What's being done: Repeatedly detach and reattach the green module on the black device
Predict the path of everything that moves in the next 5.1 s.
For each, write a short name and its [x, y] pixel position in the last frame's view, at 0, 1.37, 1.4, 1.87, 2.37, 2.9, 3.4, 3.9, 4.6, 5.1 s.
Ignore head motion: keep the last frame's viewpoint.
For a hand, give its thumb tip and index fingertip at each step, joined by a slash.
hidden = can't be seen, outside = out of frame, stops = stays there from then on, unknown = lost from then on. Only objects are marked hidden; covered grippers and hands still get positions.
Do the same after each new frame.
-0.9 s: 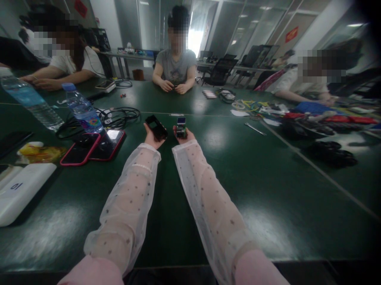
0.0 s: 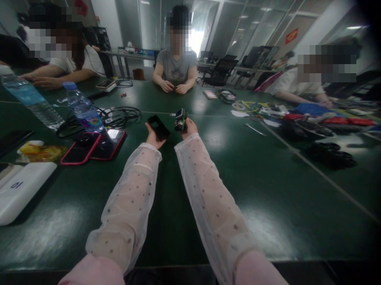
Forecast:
black plastic device case: [158, 127] [158, 129] [158, 129] [159, 129] [168, 131] [174, 129] [177, 127] [178, 128] [161, 128] [158, 127]
green circuit board module: [180, 120] [158, 127] [158, 127] [159, 126] [172, 129] hidden hidden hidden [180, 128] [180, 128]
left hand: [145, 122]/[163, 124] [146, 124]/[161, 125] [146, 124]/[161, 125] [147, 123]/[161, 125] [160, 121]/[168, 125] [179, 128]/[175, 127] [185, 128]/[173, 120] [183, 129]/[177, 124] [152, 119]/[164, 123] [150, 120]/[163, 122]
right hand: [186, 118]/[185, 116] [178, 122]/[176, 121] [179, 124]/[177, 123] [185, 128]/[182, 126] [180, 126]/[177, 123] [181, 124]/[175, 124] [183, 123]/[175, 124] [183, 125]/[175, 124] [184, 127]/[178, 124] [184, 128]/[177, 124]

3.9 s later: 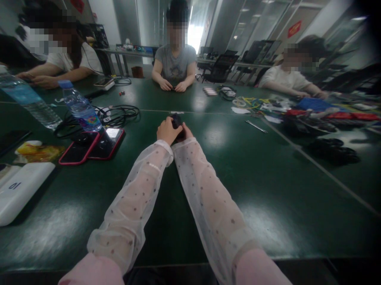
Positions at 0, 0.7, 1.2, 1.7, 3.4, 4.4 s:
black plastic device case: [177, 126] [160, 126] [157, 125] [160, 125] [159, 128] [162, 128]
green circuit board module: hidden [179, 126] [179, 126] [179, 126] [159, 124] [162, 126]
left hand: [182, 127]/[175, 121] [150, 117]/[163, 121] [148, 119]/[162, 120] [150, 117]/[162, 120] [149, 119]/[164, 122] [153, 118]/[164, 122]

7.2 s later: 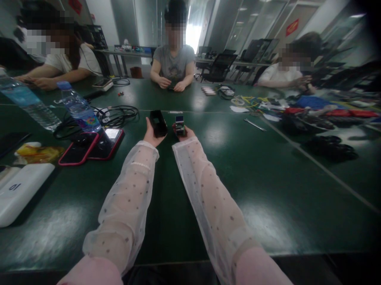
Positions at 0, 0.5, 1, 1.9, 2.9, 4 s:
left hand: [148, 115]/[163, 119] [143, 120]/[159, 120] [143, 116]/[157, 116] [145, 115]/[164, 121] [150, 116]/[169, 120] [148, 118]/[167, 123]

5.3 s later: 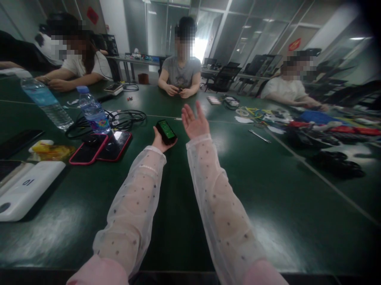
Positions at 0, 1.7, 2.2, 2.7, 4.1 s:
black plastic device case: [166, 133] [182, 125] [168, 131] [164, 131] [164, 132]
green circuit board module: [167, 131] [188, 129] [187, 131] [188, 132] [188, 129]
left hand: [154, 126]/[170, 128] [181, 124]/[179, 125] [156, 124]/[172, 129] [154, 127]/[168, 127] [153, 127]/[168, 126]
right hand: [195, 111]/[192, 105] [190, 130]/[188, 127] [191, 131]/[187, 127] [192, 131]/[187, 128] [193, 126]/[191, 122]

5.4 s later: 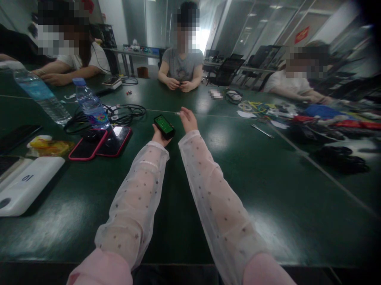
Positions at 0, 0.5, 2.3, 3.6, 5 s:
black plastic device case: [164, 127] [164, 127] [183, 127] [169, 121] [167, 121]
green circuit board module: [164, 124] [164, 125] hidden [188, 127] [189, 126]
left hand: [153, 123]/[168, 122] [153, 123]/[167, 122] [188, 128]/[181, 126] [163, 114]/[170, 118] [155, 115]/[173, 116]
right hand: [179, 111]/[180, 108] [196, 127]/[194, 125] [188, 124]/[186, 123] [192, 126]/[188, 122] [193, 126]/[188, 123]

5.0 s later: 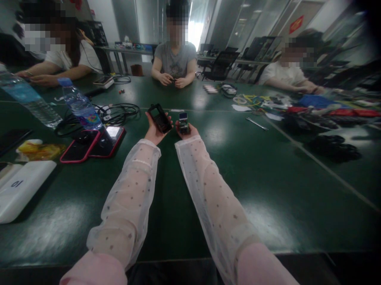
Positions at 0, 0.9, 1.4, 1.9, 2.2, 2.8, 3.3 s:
green circuit board module: [183, 123] [183, 123] [183, 123] [181, 114] [168, 114] [163, 118] [163, 122]
left hand: [147, 113]/[166, 113] [147, 113]/[165, 115] [150, 114]/[168, 120] [152, 115]/[168, 119] [153, 116]/[169, 118] [153, 116]/[168, 118] [151, 117]/[166, 120]
right hand: [187, 123]/[182, 119] [187, 122]/[182, 119] [187, 122]/[182, 120] [187, 110]/[187, 107] [177, 105]/[174, 102] [164, 115]/[166, 110] [190, 124]/[187, 122]

